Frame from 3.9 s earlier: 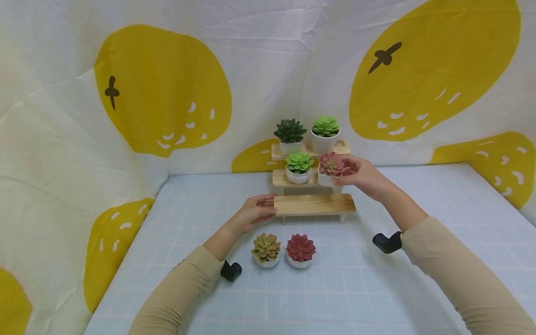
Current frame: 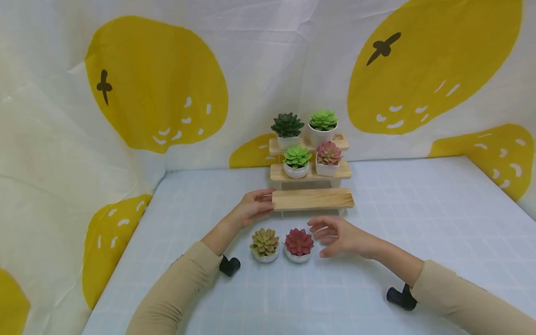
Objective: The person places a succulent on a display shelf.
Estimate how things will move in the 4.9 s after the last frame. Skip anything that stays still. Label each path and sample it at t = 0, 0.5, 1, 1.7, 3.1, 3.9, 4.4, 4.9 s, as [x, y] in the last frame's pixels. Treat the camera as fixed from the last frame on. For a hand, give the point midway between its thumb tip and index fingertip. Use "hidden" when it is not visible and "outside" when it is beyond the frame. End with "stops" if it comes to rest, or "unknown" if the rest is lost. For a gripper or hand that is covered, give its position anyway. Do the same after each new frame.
dark red succulent in round white pot: [298, 245] [298, 245] [298, 245] [298, 243] [300, 206] [297, 194] stops
right hand: [314, 241] [302, 249] [298, 249] [299, 248] [299, 208] [298, 195] [299, 193] [302, 193]

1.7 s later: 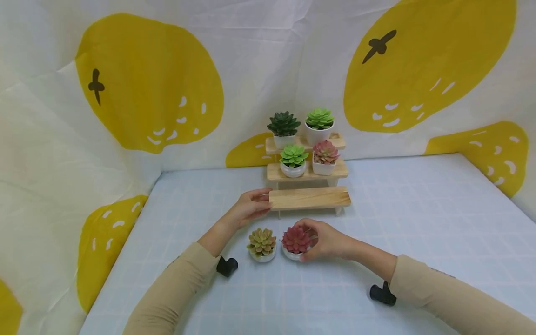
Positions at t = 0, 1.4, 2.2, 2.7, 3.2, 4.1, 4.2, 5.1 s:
dark red succulent in round white pot: [296, 243] [297, 205] [294, 193] stops
right hand: [296, 247] [296, 208] [295, 195] [296, 193] [299, 192] [311, 196] [313, 197] [295, 227]

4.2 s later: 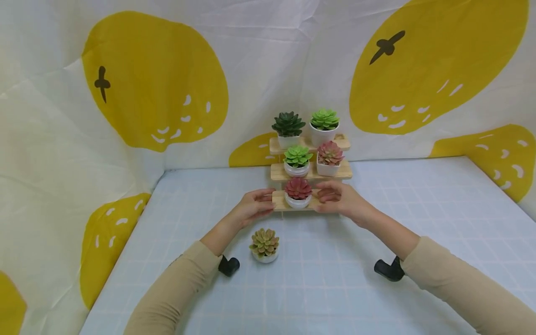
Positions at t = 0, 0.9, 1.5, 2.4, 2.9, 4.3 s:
yellow-green succulent in round white pot: [265, 245] [265, 245] [265, 245] [265, 246] [265, 246] [296, 236]
right hand: [316, 198] [298, 228] [272, 246] [264, 250] [264, 250] [295, 240]

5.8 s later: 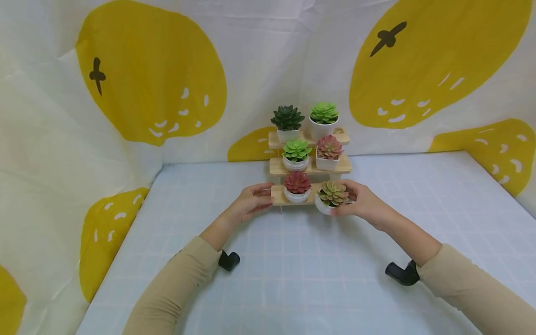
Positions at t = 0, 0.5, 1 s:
yellow-green succulent in round white pot: [332, 197] [333, 185] [329, 184]
right hand: [331, 199] [332, 186] [330, 184]

